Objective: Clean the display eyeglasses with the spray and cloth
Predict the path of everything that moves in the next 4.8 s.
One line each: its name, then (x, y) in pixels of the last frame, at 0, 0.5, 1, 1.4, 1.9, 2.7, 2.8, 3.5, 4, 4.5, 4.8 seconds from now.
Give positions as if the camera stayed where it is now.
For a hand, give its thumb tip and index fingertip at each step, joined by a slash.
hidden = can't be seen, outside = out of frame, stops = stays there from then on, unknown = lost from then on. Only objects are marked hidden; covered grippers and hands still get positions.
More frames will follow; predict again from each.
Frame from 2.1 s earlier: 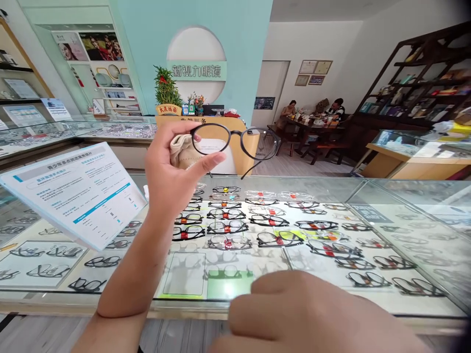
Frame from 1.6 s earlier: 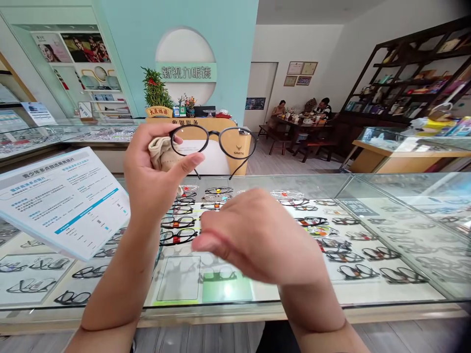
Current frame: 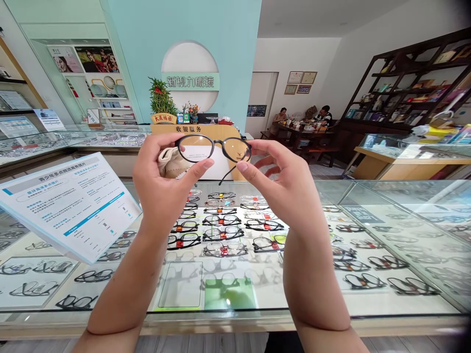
black round eyeglasses: (215, 148) (215, 150) (212, 141) (210, 138) (209, 138) (210, 142) (212, 143) (211, 144) (215, 147) stops
left hand: (214, 160)/(187, 140) (217, 164)/(187, 140) (211, 158)/(179, 130) (206, 155)/(179, 124) (202, 152)/(174, 125) (208, 159)/(173, 128) (210, 161)/(175, 129) (208, 159)/(172, 126) (211, 160)/(180, 129) (211, 157)/(182, 127) (210, 158)/(184, 128)
right hand: (236, 163)/(241, 145) (236, 163)/(239, 148) (231, 158)/(240, 132) (227, 156)/(240, 126) (228, 156)/(239, 126) (246, 140)/(237, 135) (249, 139)/(239, 137) (252, 139)/(247, 136) (258, 140)/(247, 132) (253, 140)/(247, 137) (253, 141)/(244, 138)

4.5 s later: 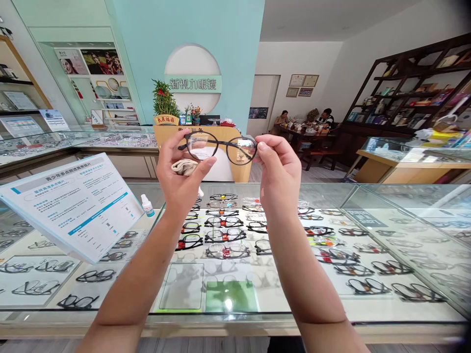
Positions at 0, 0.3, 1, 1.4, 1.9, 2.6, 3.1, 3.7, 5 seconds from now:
black round eyeglasses: (222, 148) (221, 149) (231, 166) (231, 162) (229, 155) (217, 157) (238, 180) (299, 211) (310, 225)
beige cleaning cloth: (184, 168) (183, 168) (199, 174) (199, 172) (202, 172) (193, 176) (219, 183) (252, 205) (288, 203)
left hand: (216, 159)/(188, 129) (215, 160)/(190, 130) (232, 179)/(213, 141) (232, 173)/(207, 132) (228, 164)/(223, 170) (218, 159)/(211, 163) (235, 186)/(231, 188) (298, 216)/(293, 214) (308, 232)/(307, 225)
right hand: (258, 142)/(251, 139) (258, 144)/(249, 140) (234, 162)/(233, 173) (234, 159)/(232, 167) (227, 158)/(225, 161) (223, 170)/(216, 166) (338, 194)/(339, 193) (372, 236)/(372, 234) (365, 236)/(367, 235)

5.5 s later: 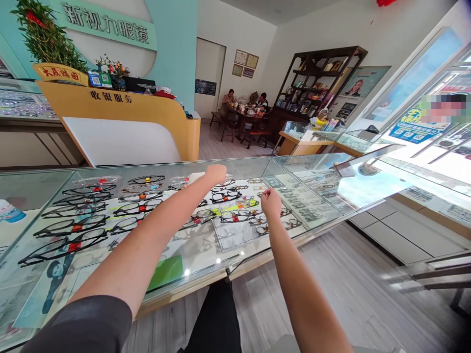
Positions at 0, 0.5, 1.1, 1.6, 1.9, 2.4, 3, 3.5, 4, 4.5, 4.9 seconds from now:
brown-framed eyeglasses: (224, 181) (226, 171) (100, 184) (89, 196) (81, 190) (76, 195) (115, 220) (79, 202) (80, 198) (93, 199) (106, 193)
beige cleaning cloth: (196, 177) (168, 188) (89, 219) (88, 229) (88, 232) (85, 239) (48, 241) (77, 242) (85, 239) (91, 239) (93, 237)
left hand: (223, 184)/(222, 179) (224, 172)/(222, 172) (115, 177)/(115, 181) (99, 194)/(104, 197) (92, 190)/(95, 193) (91, 195)/(95, 197) (102, 224)/(108, 224) (79, 202)/(91, 204) (91, 197)/(96, 199) (106, 200)/(108, 203) (109, 206)/(112, 208)
right hand: (264, 196)/(263, 195) (266, 196)/(264, 194) (192, 176)/(195, 178) (127, 193)/(134, 195) (125, 199)/(130, 200) (121, 199)/(124, 197) (135, 207)/(133, 200) (117, 199)/(126, 200) (107, 203)/(119, 202) (97, 207)/(123, 212) (124, 203)/(129, 208)

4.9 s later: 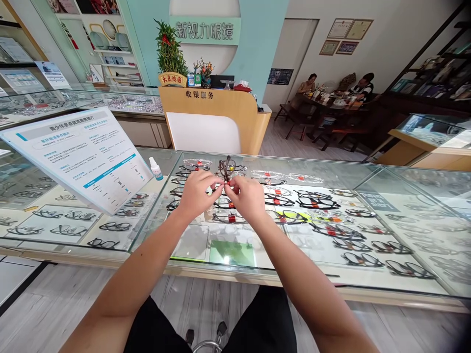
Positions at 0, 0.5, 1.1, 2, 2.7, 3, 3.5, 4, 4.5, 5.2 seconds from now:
left hand: (221, 184)/(222, 187) (221, 186)/(220, 191) (214, 185)/(214, 189) (225, 183)/(219, 181) (218, 175)/(212, 178) (220, 177)/(214, 179) (216, 174)/(212, 177) (224, 181)/(217, 182) stops
right hand: (226, 185)/(230, 189) (228, 186)/(230, 192) (223, 187)/(228, 193) (220, 182)/(229, 190) (225, 184)/(226, 187) (223, 185)/(224, 187) (251, 166)/(250, 168) (227, 179)/(245, 156) (237, 181)/(246, 156) (217, 189)/(218, 179)

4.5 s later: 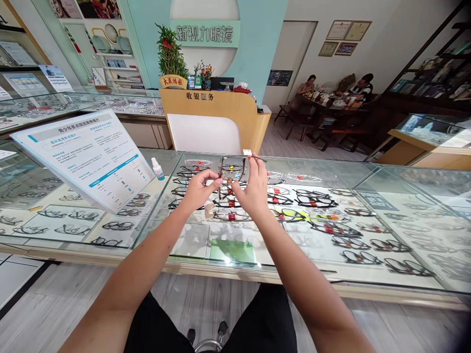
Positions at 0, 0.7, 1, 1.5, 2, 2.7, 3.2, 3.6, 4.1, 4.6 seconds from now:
brown-framed eyeglasses: (231, 171) (228, 169) (228, 169) (237, 165) (239, 166) (241, 163) (239, 161) (236, 166) (232, 171) (225, 173)
beige cleaning cloth: (209, 208) (207, 205) (205, 202) (196, 207) stops
small white spray bottle: (158, 169) (158, 169) (158, 169) (154, 168) (156, 169) (164, 162) (196, 171) (197, 176) (201, 179) (205, 182)
left hand: (226, 181)/(218, 181) (224, 180)/(217, 181) (224, 180)/(219, 180) (159, 157)/(162, 163) (164, 162)/(153, 166) (175, 158)/(171, 161) (203, 171)/(204, 170) (186, 151)/(203, 180) (203, 163)/(209, 181) (210, 168)/(211, 186)
right hand: (237, 180)/(245, 156) (218, 187)/(218, 178) (216, 189)/(216, 183) (223, 182)/(223, 175) (226, 181)/(225, 174) (228, 179)/(226, 172) (229, 175)/(225, 177) (228, 176)/(220, 182) (223, 180)/(216, 188) (221, 182)/(212, 191)

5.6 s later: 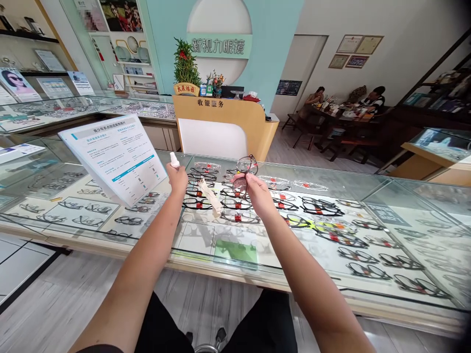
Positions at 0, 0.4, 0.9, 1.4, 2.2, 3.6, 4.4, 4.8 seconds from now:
brown-framed eyeglasses: (244, 174) (244, 174) (243, 175) (245, 174) (244, 175) (231, 184) (231, 188) (230, 189)
beige cleaning cloth: (210, 197) (210, 197) (210, 197) (210, 197) hidden (213, 186) (228, 182) (226, 184)
small white spray bottle: (174, 163) (168, 171) stops
left hand: (187, 164)/(183, 164) (176, 171)/(171, 169) (176, 175)/(169, 170) (183, 167)/(176, 156) unknown
right hand: (246, 173)/(234, 178) (245, 174)/(234, 180) (244, 174)/(234, 180) (246, 173)/(235, 179) (245, 174)/(234, 179) (230, 185)/(220, 195) stops

